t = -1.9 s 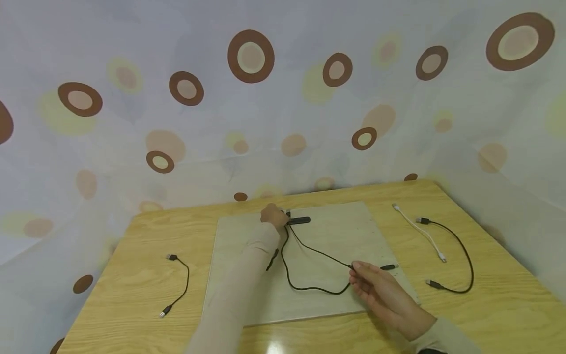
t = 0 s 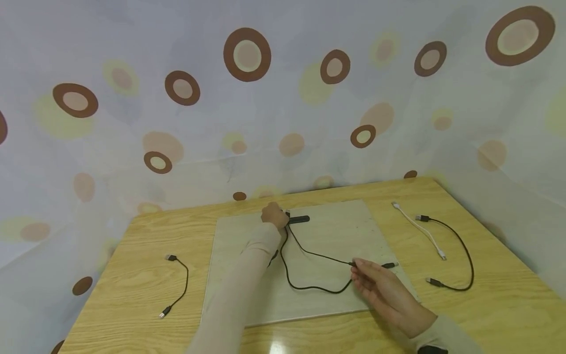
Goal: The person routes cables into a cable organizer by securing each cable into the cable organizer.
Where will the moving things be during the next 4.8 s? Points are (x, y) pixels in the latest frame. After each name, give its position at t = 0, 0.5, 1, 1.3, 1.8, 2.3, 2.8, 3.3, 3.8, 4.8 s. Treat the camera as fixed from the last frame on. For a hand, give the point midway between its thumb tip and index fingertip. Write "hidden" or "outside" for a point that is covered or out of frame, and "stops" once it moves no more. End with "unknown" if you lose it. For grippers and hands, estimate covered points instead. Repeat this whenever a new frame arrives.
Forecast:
left hand: (290, 213) (291, 213) (291, 213) (292, 214) (296, 222) (264, 240) (222, 248) (193, 252) (186, 256) (186, 259)
right hand: (358, 256) (362, 253) (363, 255) (360, 256) (351, 260) (343, 265) (338, 270) (330, 276) (331, 277) (328, 283)

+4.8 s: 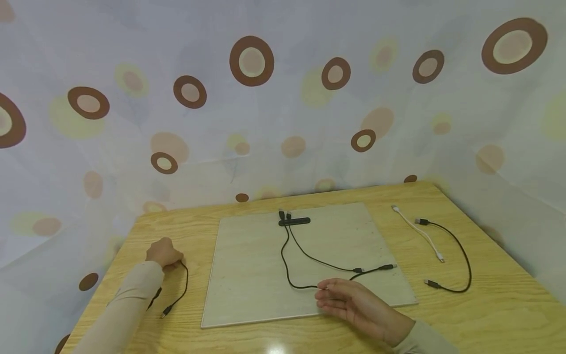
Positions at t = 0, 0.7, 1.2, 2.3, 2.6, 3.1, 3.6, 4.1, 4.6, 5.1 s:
short black USB cable: (187, 279) (183, 273) (191, 269) (215, 250) (227, 255) (245, 262) (256, 272) (262, 281) (285, 283) (290, 276)
left hand: (189, 257) (192, 249) (195, 234) (212, 212) (226, 216) (241, 219) (251, 222) (261, 228) (279, 238) (286, 229)
right hand: (327, 282) (327, 281) (328, 284) (328, 285) (326, 284) (321, 267) (304, 259) (303, 259) (318, 259) (326, 261)

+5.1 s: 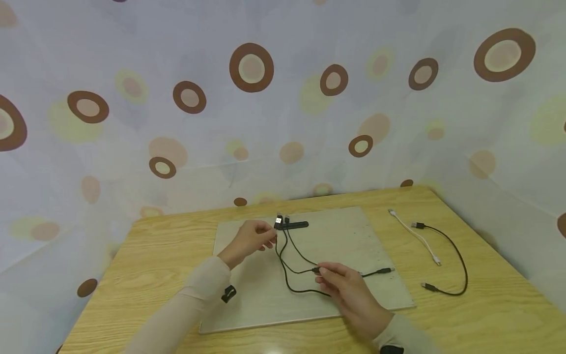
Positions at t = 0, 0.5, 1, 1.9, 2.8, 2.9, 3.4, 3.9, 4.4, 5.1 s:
short black USB cable: (287, 265) (297, 249) (307, 242) (303, 245) stops
left hand: (284, 231) (295, 225) (299, 223) (297, 221) (294, 220) (293, 219) (295, 223) (294, 220) (297, 222) (359, 258)
right hand: (324, 262) (330, 255) (333, 251) (330, 251) (335, 251) (335, 252) (338, 254) (337, 255) (340, 252) (414, 218)

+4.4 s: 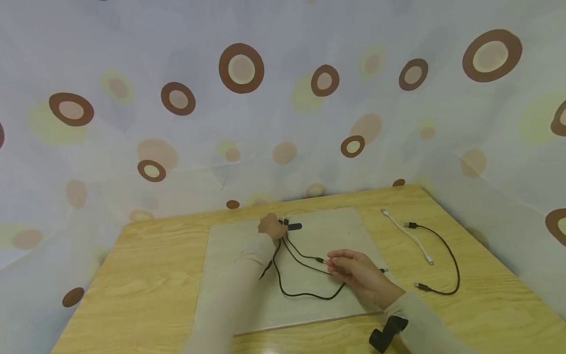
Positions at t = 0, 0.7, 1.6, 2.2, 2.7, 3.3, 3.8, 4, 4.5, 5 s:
thick black USB cable: (455, 260) (455, 260) (455, 260) (445, 265) (449, 275) (468, 276) (461, 284) (444, 280) (436, 283) (425, 285)
left hand: (290, 224) (352, 259) (387, 303) (391, 307) (391, 305) (389, 304) (386, 303) (383, 302) (375, 300) (377, 298)
right hand: (333, 254) (406, 218) (427, 221) (419, 227) (418, 233) (427, 232) (422, 228) (418, 223) (422, 217) (416, 216)

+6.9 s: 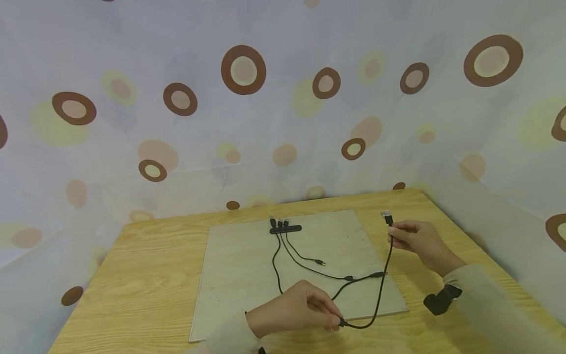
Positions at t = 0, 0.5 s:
thick black USB cable: (380, 292) (348, 293)
left hand: (344, 314) (310, 298)
right hand: (390, 227) (359, 233)

